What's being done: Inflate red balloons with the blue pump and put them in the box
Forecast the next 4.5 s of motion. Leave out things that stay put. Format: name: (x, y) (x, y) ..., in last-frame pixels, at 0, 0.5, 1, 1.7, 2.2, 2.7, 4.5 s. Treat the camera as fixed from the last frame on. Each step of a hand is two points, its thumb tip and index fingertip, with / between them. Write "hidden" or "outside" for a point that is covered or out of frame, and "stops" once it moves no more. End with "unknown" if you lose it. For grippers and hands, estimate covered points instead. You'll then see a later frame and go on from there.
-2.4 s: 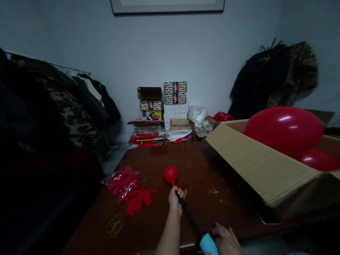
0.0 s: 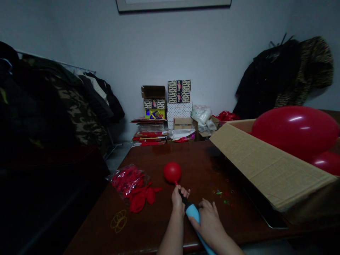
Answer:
blue and black hand pump: (193, 213) (216, 252) (208, 241) (194, 216) (216, 253) (209, 243) (206, 238)

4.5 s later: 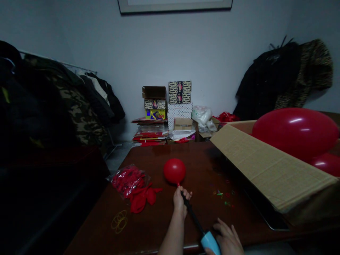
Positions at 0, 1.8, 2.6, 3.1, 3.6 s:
red balloon: (174, 171) (167, 173) (170, 171) stops
blue and black hand pump: (207, 239) (209, 235) (207, 235) (216, 246) (209, 239)
right hand: (208, 249)/(213, 241) (209, 244)/(213, 234) (209, 244)/(212, 238) unknown

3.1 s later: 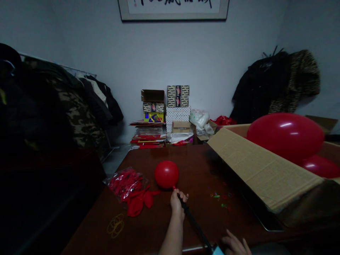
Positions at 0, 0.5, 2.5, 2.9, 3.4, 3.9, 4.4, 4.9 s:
red balloon: (166, 174) (168, 173) (170, 171) (170, 171) (170, 171) (173, 167) (161, 170) (166, 166)
blue and black hand pump: (212, 249) (206, 241) (206, 241) (195, 222) (196, 223) (215, 242) (198, 227) (185, 209)
left hand: (176, 187)/(178, 193) (177, 188)/(179, 193) (177, 187)/(179, 193) (177, 187)/(179, 193) (177, 187)/(179, 193) (178, 181)/(180, 186) (173, 182)/(174, 187) (174, 182)/(174, 187)

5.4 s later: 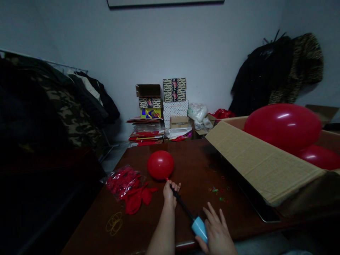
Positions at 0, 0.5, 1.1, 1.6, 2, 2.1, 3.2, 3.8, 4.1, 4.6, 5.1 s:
blue and black hand pump: (198, 225) (203, 234) (188, 212) (185, 208) (206, 236) (205, 236) (183, 206) (201, 234) (203, 240) (193, 225) (182, 205)
right hand: (199, 238)/(202, 225) (206, 245)/(208, 233) (188, 217)/(191, 209) (185, 215)/(189, 206) (209, 252)/(212, 239) (208, 251)/(211, 239) (181, 208)/(185, 200) (201, 247)/(206, 234) unknown

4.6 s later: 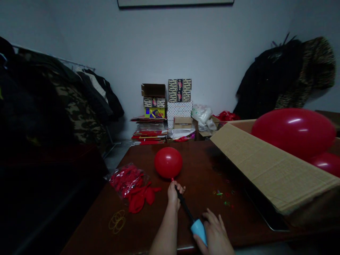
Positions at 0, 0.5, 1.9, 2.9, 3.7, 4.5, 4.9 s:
red balloon: (168, 163) (168, 162) (158, 166) (163, 163) (165, 164) (164, 162) (162, 164)
blue and black hand pump: (197, 227) (186, 207) (204, 232) (194, 219) (203, 235) (187, 207) (206, 237)
right hand: (197, 235)/(200, 224) (185, 207)/(189, 201) (203, 241)/(208, 232) (194, 226)/(198, 218) (203, 241)/(207, 234) (187, 211)/(190, 205) (206, 244)/(208, 235)

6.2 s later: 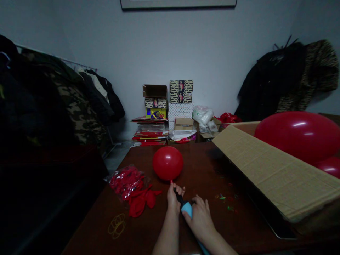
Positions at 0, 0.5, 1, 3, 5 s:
blue and black hand pump: (187, 210) (202, 234) (210, 247) stops
right hand: (187, 212)/(190, 206) (202, 243)/(205, 232) unknown

